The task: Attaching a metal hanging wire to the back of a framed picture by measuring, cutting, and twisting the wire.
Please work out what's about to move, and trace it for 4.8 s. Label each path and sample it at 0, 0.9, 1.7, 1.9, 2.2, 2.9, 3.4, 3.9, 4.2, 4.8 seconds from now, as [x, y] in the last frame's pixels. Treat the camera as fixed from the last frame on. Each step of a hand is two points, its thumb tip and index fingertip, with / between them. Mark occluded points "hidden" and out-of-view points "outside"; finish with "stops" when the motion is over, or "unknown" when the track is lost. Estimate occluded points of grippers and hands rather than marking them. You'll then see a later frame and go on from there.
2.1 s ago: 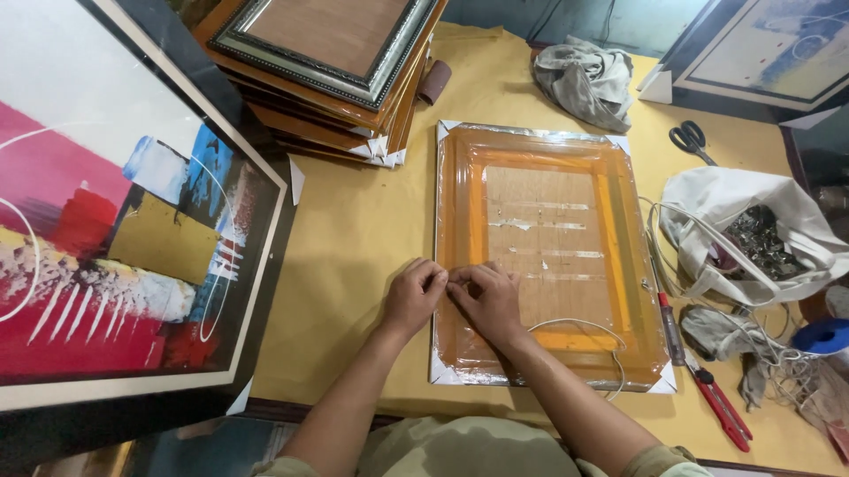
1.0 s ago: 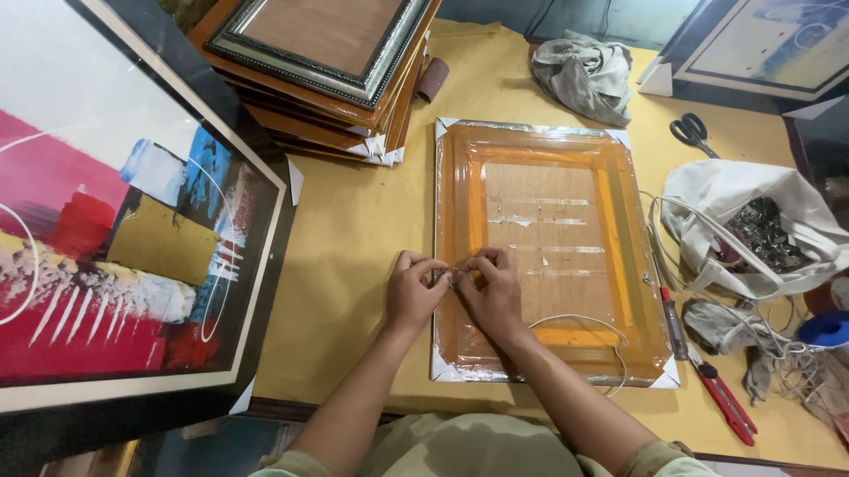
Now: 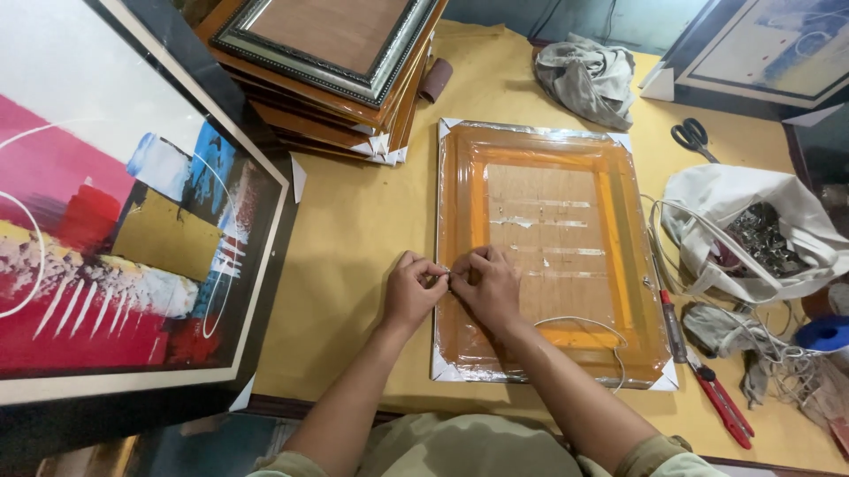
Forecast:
white hanging wire: [570, 318] [570, 318] [570, 321] [565, 321] [469, 283] [476, 281] [500, 291] [510, 295] [515, 298] [514, 291]
left hand: [443, 279]/[443, 272] [441, 270]/[444, 268] [438, 271]/[440, 269] [427, 270]/[429, 271] [403, 266]/[413, 259] [474, 284]/[466, 267] [492, 273]/[489, 276] [479, 272]/[477, 255] [478, 270]/[473, 254] [484, 277]/[471, 258]
right hand: [454, 279]/[460, 278] [453, 279]/[456, 271] [484, 270]/[476, 263] [481, 265]/[473, 256] [478, 276]/[468, 267] [475, 269]/[475, 266] [492, 255]/[487, 259] [507, 270]/[502, 258] [540, 311]/[543, 311] [539, 274]/[508, 250]

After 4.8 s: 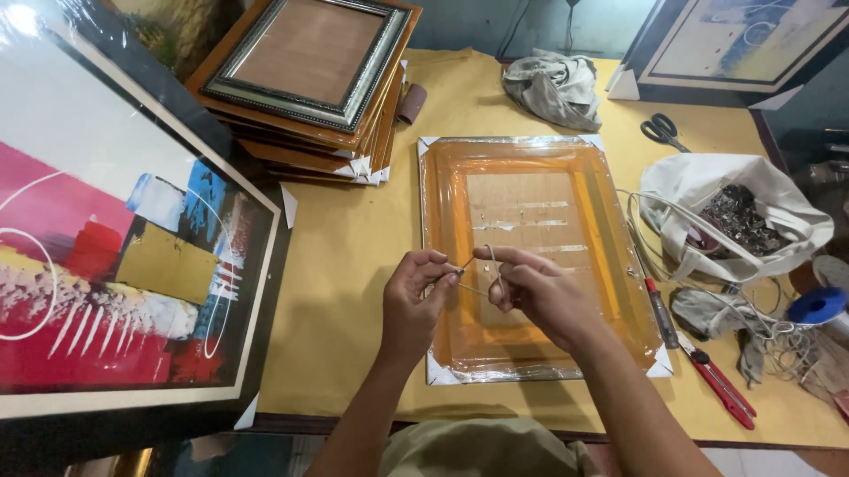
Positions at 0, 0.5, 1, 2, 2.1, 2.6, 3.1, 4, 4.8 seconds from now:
white hanging wire: [486, 289] [472, 287] [475, 279] [528, 287] [532, 293] [557, 307] [566, 302] [576, 309] [596, 305]
plastic-wrapped orange picture frame: [529, 249] [529, 249] [529, 249] [531, 250] [531, 250] [529, 251] [527, 251] [530, 250] [573, 244]
left hand: [456, 278]/[444, 261] [465, 286]/[450, 267] [452, 306]/[432, 259] [450, 289]/[433, 259] [451, 289]/[433, 260] [453, 290]/[433, 262] [440, 286]/[441, 286] [445, 288]/[448, 282] [629, 277]/[634, 265]
right hand: [506, 270]/[478, 251] [468, 283]/[469, 281] [485, 259]/[492, 266] [666, 217]/[653, 229] [661, 226]/[649, 241] [711, 265]/[702, 276] [743, 275]/[732, 282] [752, 288]/[745, 295] [707, 283]/[704, 267]

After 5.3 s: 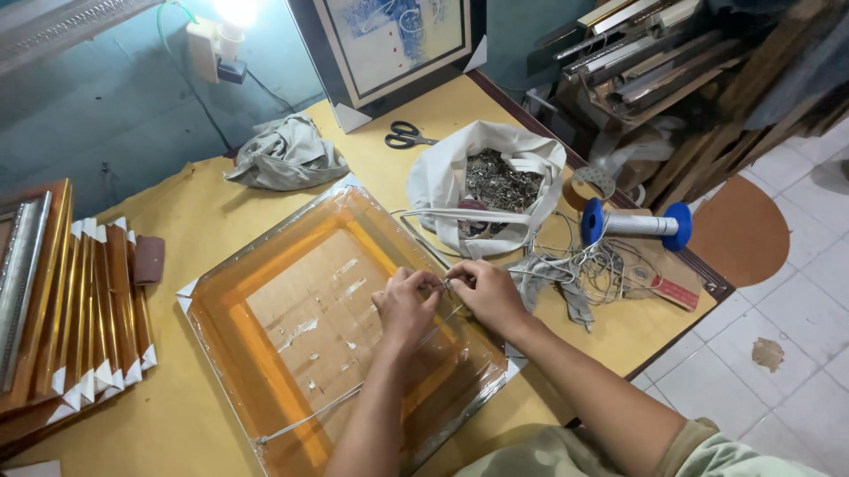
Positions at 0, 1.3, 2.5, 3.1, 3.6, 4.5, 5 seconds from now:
right hand: [452, 284]/[447, 276] [442, 296]/[443, 285] [448, 297]/[450, 295] [447, 296]/[448, 294] [446, 295]/[449, 292] [446, 294]/[447, 280] [446, 294]/[447, 277]

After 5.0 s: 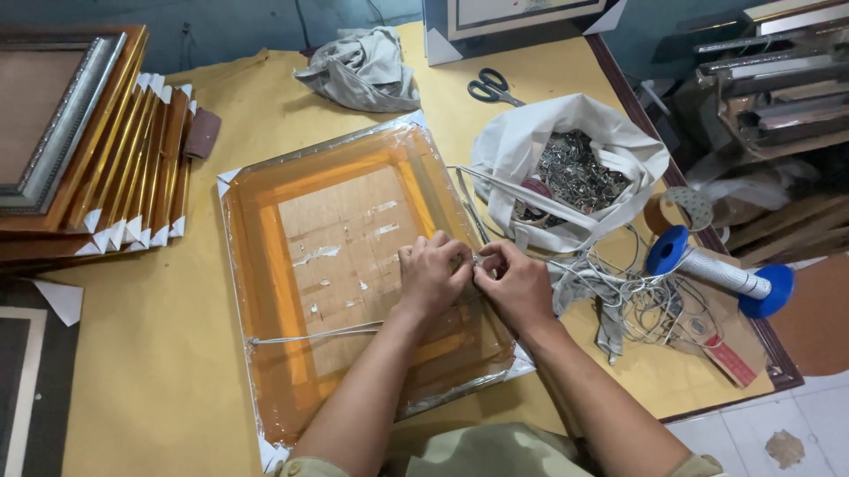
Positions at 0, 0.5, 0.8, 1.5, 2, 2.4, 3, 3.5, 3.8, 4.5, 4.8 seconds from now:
white hanging wire: [365, 329] [386, 327] [394, 322] [394, 322] [395, 321] [354, 329] stops
left hand: [472, 265]/[466, 262] [472, 261]/[473, 259] [471, 263]/[468, 259] [473, 261]/[470, 258] [468, 252]/[470, 240] [488, 267]/[481, 256] [467, 268]/[465, 260] stops

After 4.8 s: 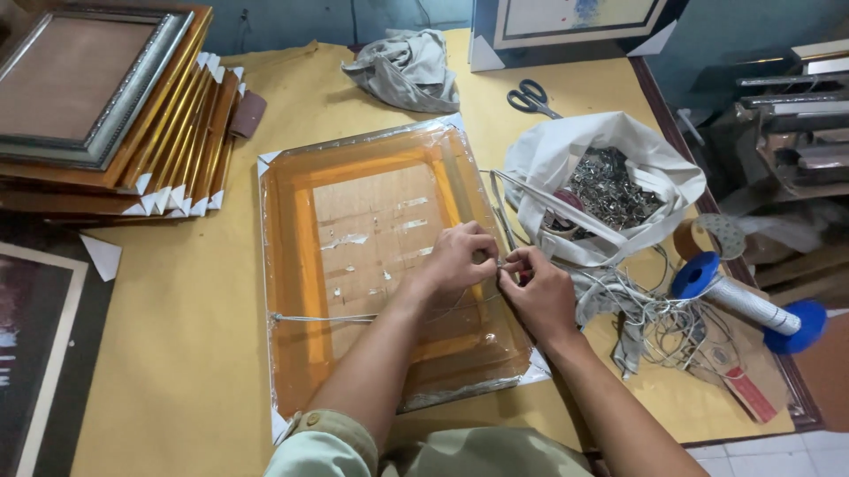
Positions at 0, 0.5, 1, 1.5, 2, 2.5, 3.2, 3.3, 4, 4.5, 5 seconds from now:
white hanging wire: [375, 318] [363, 318] [365, 317] [358, 319] [364, 305] [384, 302] [367, 308] [364, 309] [383, 330] [385, 335] [390, 320]
left hand: [498, 265]/[491, 259] [499, 264]/[498, 260] [499, 261]/[496, 261] [495, 260]/[507, 248] [475, 245]/[474, 239] [498, 253]/[496, 249] [440, 315]/[424, 277] [440, 315]/[425, 278] [462, 373]/[425, 333] [463, 391]/[430, 340] [471, 326]/[463, 319]
right hand: [503, 276]/[511, 262] [500, 273]/[509, 265] [502, 276]/[508, 264] [505, 272]/[510, 262] [505, 272]/[508, 264] [503, 266]/[505, 249] [489, 282]/[481, 276] [488, 281]/[482, 275] [503, 298]/[499, 283] [503, 298]/[486, 287] [493, 280]/[487, 264]

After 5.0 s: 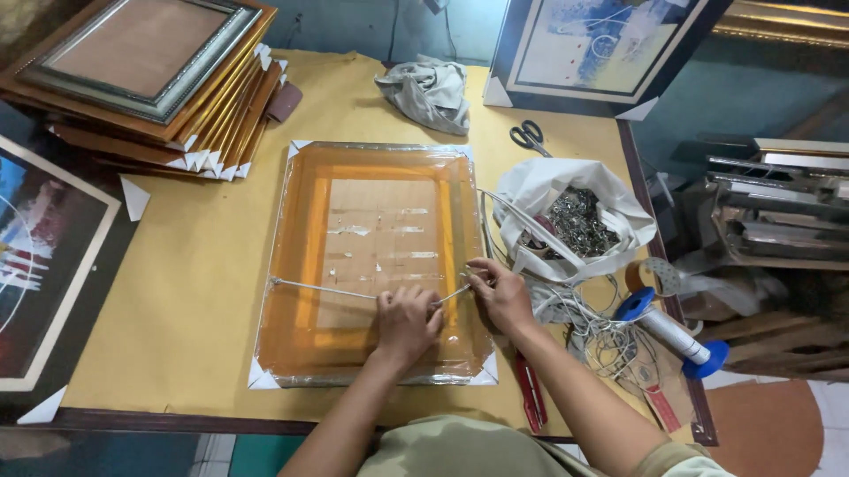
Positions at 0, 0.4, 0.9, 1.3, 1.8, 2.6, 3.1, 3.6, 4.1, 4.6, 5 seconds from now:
white hanging wire: [375, 297] [370, 277] [369, 287] [372, 288] [372, 291] [372, 289] [376, 288] stops
left hand: [443, 315]/[438, 307] [454, 280]/[453, 279] [463, 285]/[460, 279] [466, 279]/[457, 270] [467, 275]/[455, 265] [465, 279]/[464, 276] [471, 287]/[468, 285] [476, 288]/[477, 280] [481, 283]/[481, 278] [474, 272]/[474, 272] [476, 271]/[478, 268]
right hand: [469, 278]/[466, 263] [467, 278]/[464, 273] [473, 282]/[466, 289] [482, 279]/[468, 263] [485, 284]/[490, 256] [476, 284]/[482, 270] [489, 282]/[490, 283] [484, 282]/[485, 287] [483, 280]/[482, 273] [486, 289]/[483, 288] [487, 284]/[488, 281]

